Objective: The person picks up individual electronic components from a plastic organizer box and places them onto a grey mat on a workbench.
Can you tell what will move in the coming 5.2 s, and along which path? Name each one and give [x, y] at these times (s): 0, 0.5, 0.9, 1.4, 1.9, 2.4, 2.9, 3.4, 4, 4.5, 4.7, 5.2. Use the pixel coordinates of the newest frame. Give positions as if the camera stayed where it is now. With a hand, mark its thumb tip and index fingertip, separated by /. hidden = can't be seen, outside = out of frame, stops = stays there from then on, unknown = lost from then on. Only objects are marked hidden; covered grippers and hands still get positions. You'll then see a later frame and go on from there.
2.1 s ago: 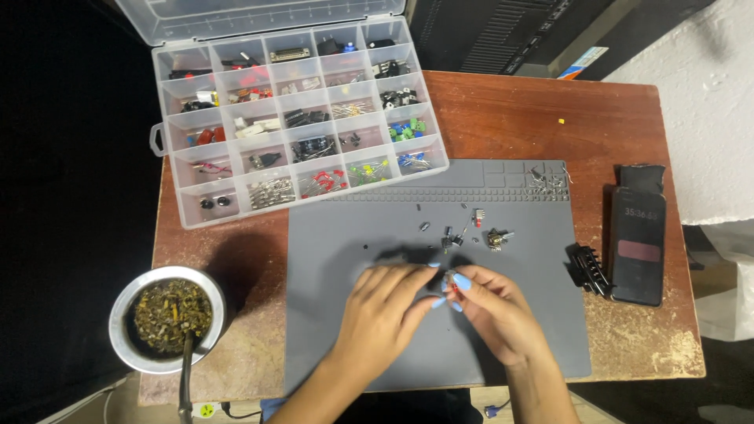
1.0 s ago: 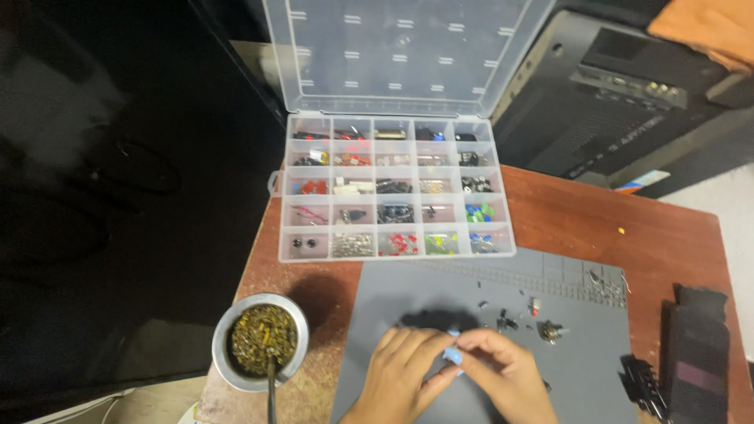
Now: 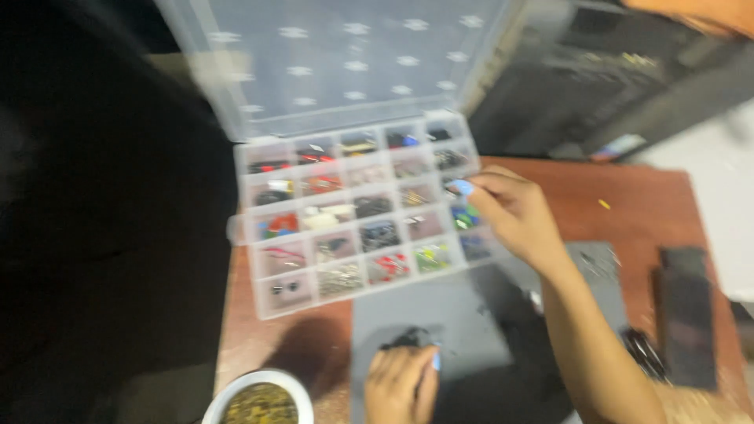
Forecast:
black capacitor with long leads: hidden [538, 361] [538, 361] [529, 358] [534, 397] [514, 393] [382, 209] hidden hidden hidden hidden hidden
tiny round black capacitor: [430, 313] [430, 313] [430, 313] [430, 313] [430, 313] [430, 313] [430, 313] [430, 313] [430, 313] [440, 336] hidden hidden
tiny black component with short leads: hidden [467, 344] [467, 344] [467, 344] [467, 344] [467, 344] [467, 344] [467, 344] [467, 344] [467, 344] [467, 344] [471, 373]
left hand: [431, 361]/[436, 349] [438, 356]/[443, 347] [447, 366]/[451, 355] [473, 380]/[475, 367] [502, 391]/[508, 388] [491, 392]/[496, 396] [438, 373]/[441, 369] [430, 366]/[434, 364] [428, 342]/[427, 329] [429, 337]/[428, 335] [438, 343]/[437, 342] [412, 283]/[419, 279]
right hand: [465, 189]/[456, 194] [563, 306]/[558, 292] [552, 337]/[555, 322] [526, 354]/[526, 351] [532, 397]/[525, 376] [516, 391]/[506, 382] [390, 205]/[374, 198] [389, 215]/[374, 212] [496, 354]/[481, 349] [496, 379]/[485, 372] [490, 376]/[481, 368] [472, 370]/[474, 366]

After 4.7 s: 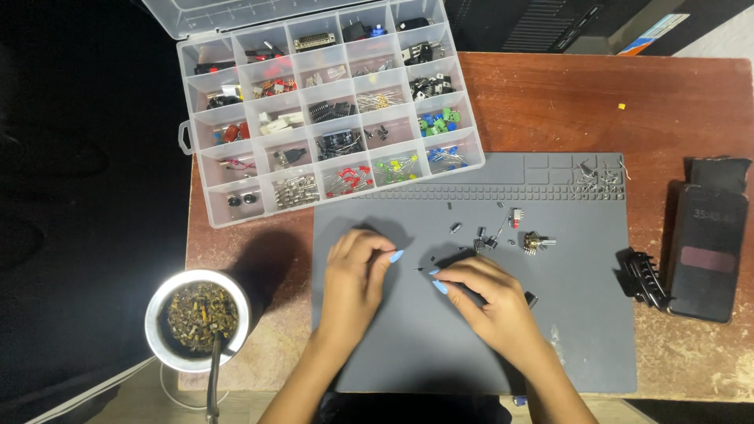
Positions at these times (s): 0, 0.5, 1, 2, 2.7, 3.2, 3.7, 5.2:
tiny black component with short leads: [419, 270] [422, 281] [425, 278] [445, 273] hidden hidden hidden hidden
long black rectangular connector: [529, 302] [529, 302] [529, 302] hidden [519, 292] [518, 295] [499, 297] [322, 88]
left hand: [390, 252]/[392, 252] [358, 190]/[363, 185] [346, 159]/[346, 151] [438, 275]/[436, 272] [360, 180]/[358, 181] [344, 141]/[340, 141] [416, 247]/[421, 237] unknown
right hand: [442, 285]/[435, 278] [432, 282]/[434, 278] [428, 282]/[431, 278] [501, 287]/[498, 278] [525, 301]/[522, 288] [509, 301]/[508, 290] [488, 303]/[481, 292] [325, 94]/[317, 88]

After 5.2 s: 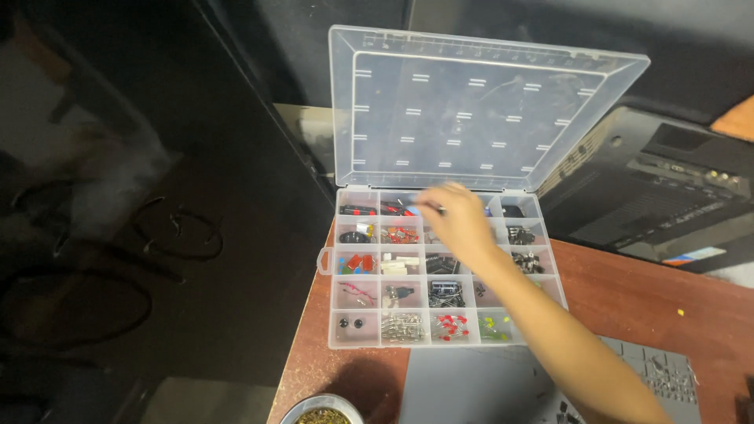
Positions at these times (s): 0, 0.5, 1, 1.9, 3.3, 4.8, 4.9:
small cylindrical capacitor: [525, 340] [525, 340] [525, 340] [545, 353] hidden hidden hidden
right hand: [420, 210]/[417, 205] [490, 232]/[480, 228] [629, 402]/[615, 393] outside [585, 407]/[582, 404] [608, 406]/[607, 394] [600, 421]/[599, 411]

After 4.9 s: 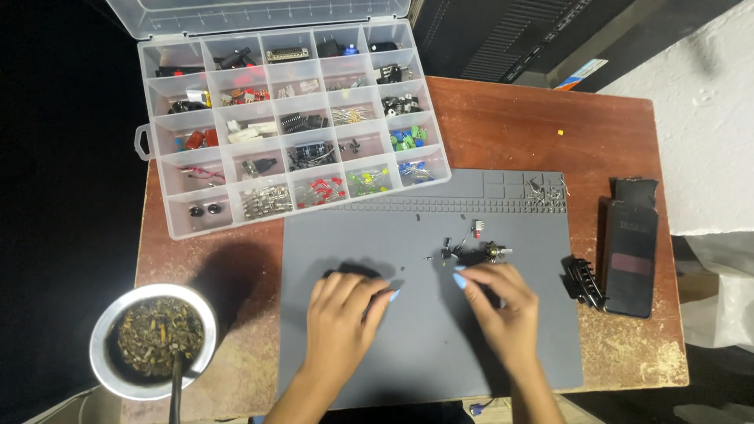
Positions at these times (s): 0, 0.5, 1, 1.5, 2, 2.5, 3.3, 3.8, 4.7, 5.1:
tiny dark component with thin wire leads: [402, 269] [407, 275] [413, 268] [444, 312] [438, 297] [430, 281] [359, 209] [374, 191] hidden hidden
left hand: [392, 293]/[385, 288] [407, 273]/[402, 273] [411, 269]/[405, 269] [440, 306]/[449, 307] [431, 295]/[445, 296] [421, 287]/[437, 285] [418, 288]/[430, 299] [420, 300]/[433, 312] [424, 309]/[434, 319] [431, 299]/[439, 308]
right hand: [460, 282]/[459, 273] [456, 291]/[454, 287] [458, 289]/[456, 285] [441, 316]/[444, 302] [442, 303]/[442, 292] [448, 281]/[439, 277] [372, 213]/[375, 207] [382, 195]/[386, 186] [388, 150]/[384, 142] [501, 254]/[496, 244]

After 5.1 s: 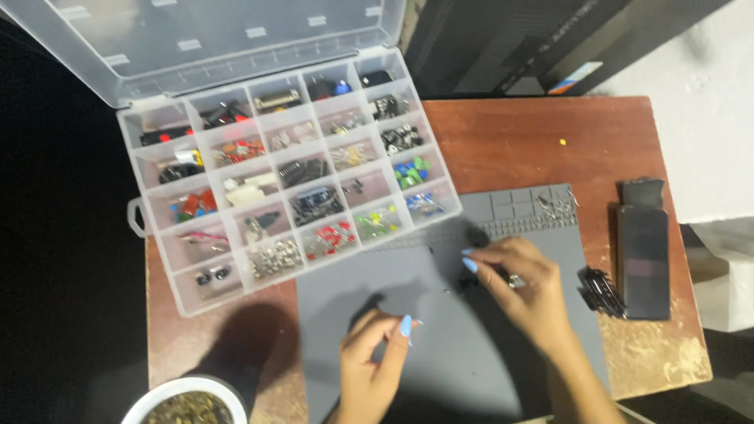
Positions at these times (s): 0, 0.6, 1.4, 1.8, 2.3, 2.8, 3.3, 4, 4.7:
yellow-green LED: hidden [448, 277] [448, 277] [448, 277] [435, 295] [432, 301] [431, 304] [436, 295] [433, 297]
small black square chip socket: [444, 262] [444, 262] [444, 262] [444, 262] [433, 283] [432, 289] [432, 296] [433, 291] [430, 300]
left hand: [406, 324]/[416, 330] [434, 287]/[436, 281] [395, 264]/[406, 258] [286, 186]/[291, 186] [285, 196]/[295, 185] [402, 297]/[421, 281] [414, 297]/[427, 291] [416, 296]/[426, 296] [419, 297]/[424, 301]
right hand: [475, 266]/[469, 256] [476, 299]/[472, 291] [475, 301]/[470, 297] [466, 301]/[464, 291] [447, 312]/[445, 288] [444, 314]/[440, 302] [445, 313]/[442, 305] [447, 307]/[447, 296] [439, 297]/[441, 295]

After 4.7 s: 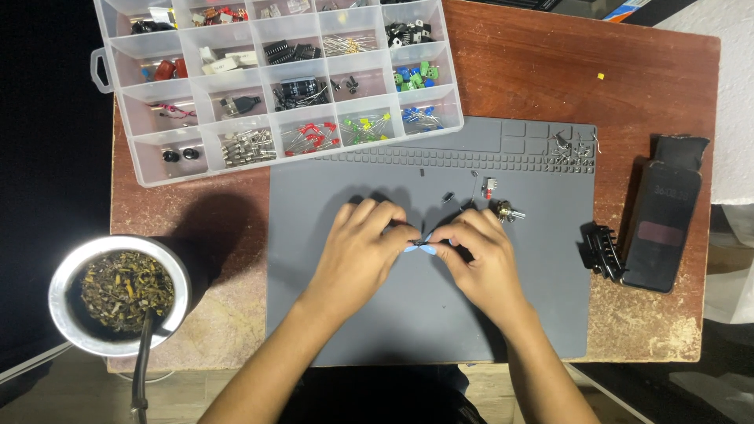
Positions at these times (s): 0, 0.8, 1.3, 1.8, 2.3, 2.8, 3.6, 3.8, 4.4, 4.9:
yellow-green LED: [424, 243] [432, 266] [437, 280] [424, 240] [371, 148] hidden hidden hidden hidden hidden
small black square chip socket: [419, 243] [429, 265] [433, 280] [404, 250] [406, 263] [403, 258] [406, 252] [411, 267] [426, 268] [427, 272]
left hand: [407, 237]/[412, 241] [422, 268]/[428, 258] [422, 278]/[429, 276] [393, 257]/[394, 249] [383, 253]/[386, 251] [399, 264]/[400, 246] [404, 255]/[401, 254] [407, 259]/[407, 263] [417, 264]/[420, 276] [419, 277]/[428, 276]
right hand: [429, 242]/[431, 239] [438, 265]/[441, 264] [447, 284]/[444, 273] [442, 246]/[442, 234] [385, 149]/[384, 147] [425, 193]/[417, 191] [440, 262]/[433, 254] [429, 277]/[426, 251] [432, 273]/[427, 259] [430, 275]/[426, 258]

